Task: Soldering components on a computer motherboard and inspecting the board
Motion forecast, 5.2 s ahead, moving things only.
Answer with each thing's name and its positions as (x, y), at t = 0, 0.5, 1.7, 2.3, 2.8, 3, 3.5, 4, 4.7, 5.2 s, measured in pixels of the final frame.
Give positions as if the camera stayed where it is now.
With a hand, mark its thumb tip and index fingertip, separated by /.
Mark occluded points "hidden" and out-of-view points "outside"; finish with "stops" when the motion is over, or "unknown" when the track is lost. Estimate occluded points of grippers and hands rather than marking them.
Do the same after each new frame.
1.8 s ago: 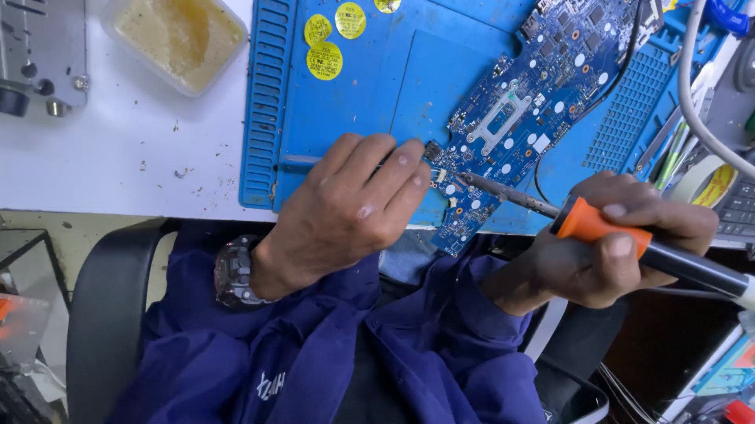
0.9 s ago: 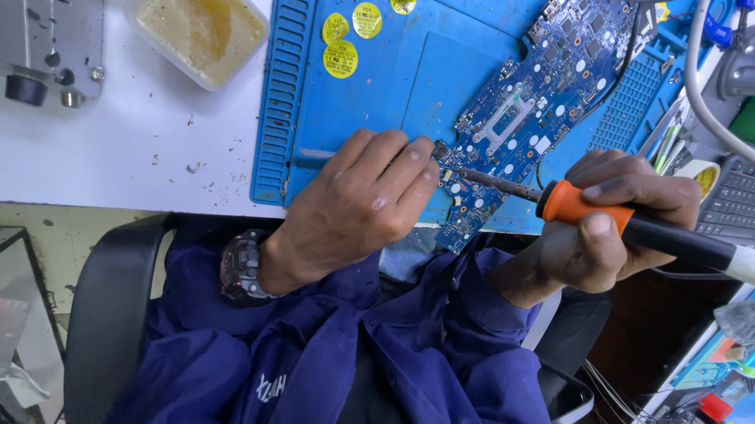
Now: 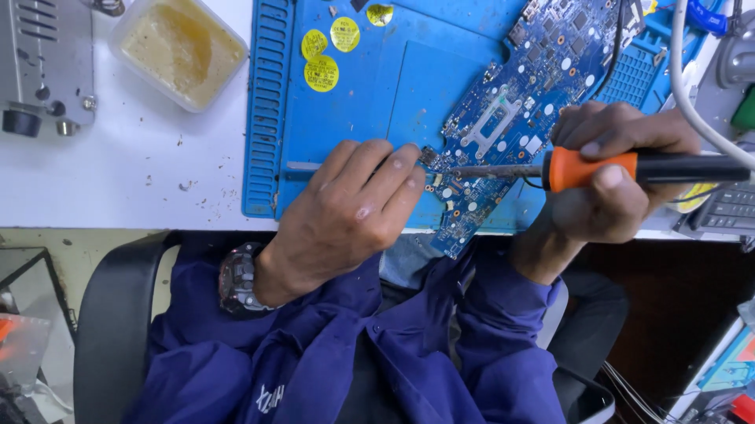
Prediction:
thin metal tweezers: (306, 166) (306, 166) (307, 168) (300, 186) (311, 180) stops
right hand: (602, 167)/(602, 151) (600, 164)/(597, 153) (587, 174)/(591, 164) (586, 173)/(590, 161) (589, 171)/(592, 161) (590, 171)/(591, 164) (590, 175)/(595, 160) (589, 173)/(599, 159) (587, 173)/(597, 159) (588, 173)/(592, 164)

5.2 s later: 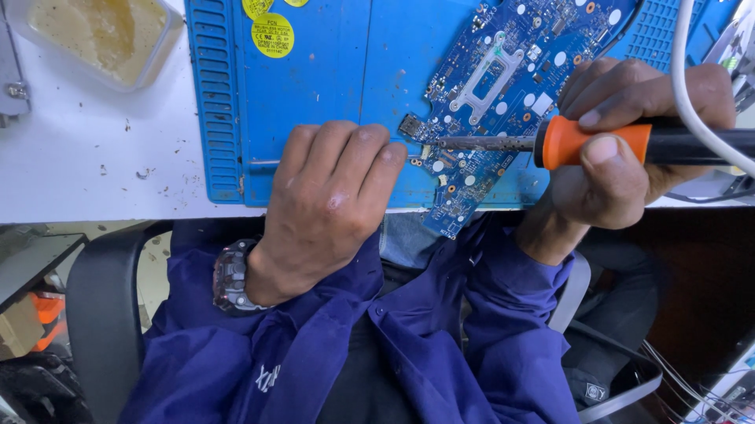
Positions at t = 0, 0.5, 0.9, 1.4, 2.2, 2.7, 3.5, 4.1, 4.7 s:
soldering iron with orange and black handle: (567, 144) (570, 144) (569, 147) (539, 169) (548, 161) (552, 154) (562, 104) (559, 92) (559, 81)
left hand: (390, 131)/(392, 153) (392, 125)/(387, 152) (403, 132)/(409, 125) (386, 129)/(400, 116) (394, 123)/(393, 123) (394, 123)/(393, 122) (376, 126)/(384, 130) (377, 127)/(383, 129) (370, 123)/(380, 124)
right hand: (593, 136)/(602, 123) (594, 134)/(608, 119) (594, 142)/(612, 125) (554, 184)/(558, 165) (543, 182)/(548, 164) (538, 183)/(559, 164) (591, 77)/(595, 73) (581, 65)/(586, 61) (584, 53)/(582, 56)

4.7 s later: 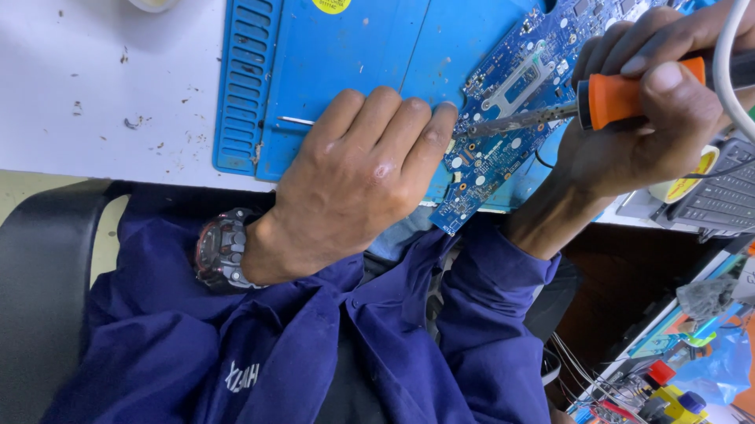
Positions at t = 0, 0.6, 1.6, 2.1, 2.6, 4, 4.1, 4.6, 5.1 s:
soldering iron with orange and black handle: (615, 99) (615, 86) (615, 74) (617, 66) (610, 53) stops
left hand: (433, 108)/(440, 111) (435, 107)/(441, 110) (438, 107)/(444, 109) (439, 103)/(443, 108) (433, 108)/(430, 105) (431, 111)/(428, 112) stops
right hand: (652, 77)/(638, 79) (653, 53)/(641, 57) (652, 42)/(647, 56) (655, 34)/(644, 41) (640, 10)/(627, 22) (649, 7)/(620, 31) (652, 5)/(617, 33) (658, 7)/(624, 29) (657, 4)/(624, 29)

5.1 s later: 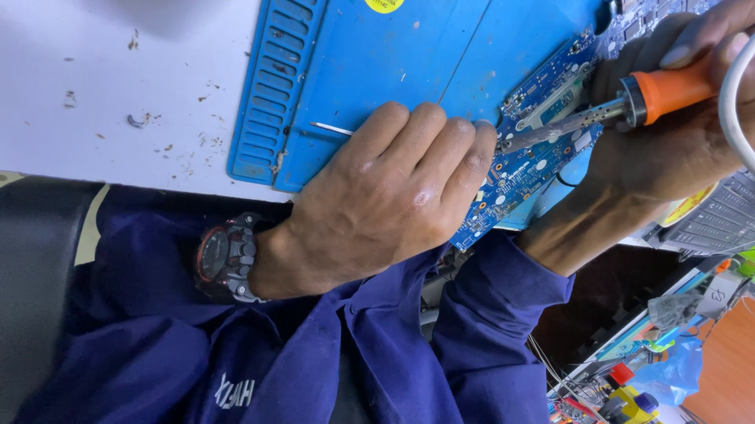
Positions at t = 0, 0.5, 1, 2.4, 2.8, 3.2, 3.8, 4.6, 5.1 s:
soldering iron with orange and black handle: (667, 92) (699, 103) (661, 221) (602, 233) (592, 236) (597, 231) stops
thin metal tweezers: (335, 128) (331, 127) (331, 126) (334, 118) (313, 129) (334, 133) (333, 133) (327, 128) (317, 138)
left hand: (483, 132)/(472, 132) (481, 131)/(471, 126) (489, 121)/(475, 137) (480, 124)/(498, 122) (472, 118)/(483, 115) (491, 129)/(484, 140) (468, 127)/(468, 151) (472, 120)/(460, 147) (470, 120)/(453, 148)
right hand: (732, 45)/(683, 64) outside/(708, 77) (711, 233)/(665, 208) (640, 241)/(615, 232) (627, 240)/(607, 233) (634, 239)/(611, 229) stops

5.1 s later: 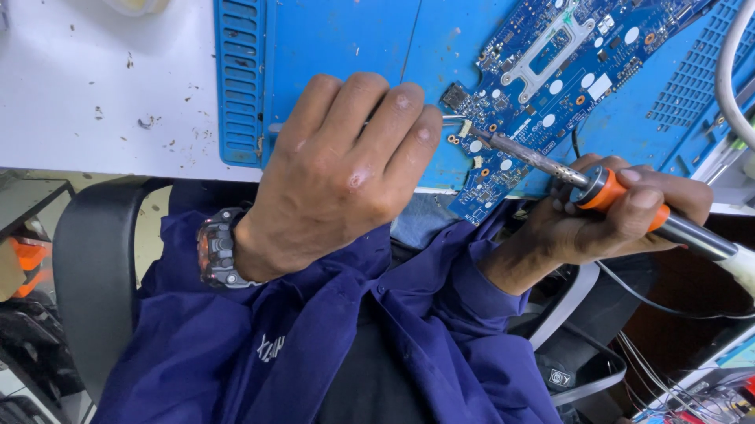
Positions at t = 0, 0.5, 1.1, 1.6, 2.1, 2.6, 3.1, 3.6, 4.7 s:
thin metal tweezers: (276, 127) (273, 119) (284, 105) (296, 104) (309, 101) (305, 101) stops
left hand: (419, 90)/(414, 120) (415, 85)/(415, 119) (425, 83)/(415, 119) (432, 85)/(432, 115) (448, 92)/(441, 117) (443, 84)/(443, 110) (447, 84)/(441, 107) (454, 84)/(443, 106) (447, 78)/(443, 102)
right hand: (646, 194)/(631, 188) (643, 194)/(632, 190) (642, 193)/(633, 187) (647, 195)/(633, 186) (646, 193)/(635, 186) (648, 197)/(630, 189) (655, 203)/(631, 195) (654, 212)/(630, 200) (642, 196)/(624, 193)

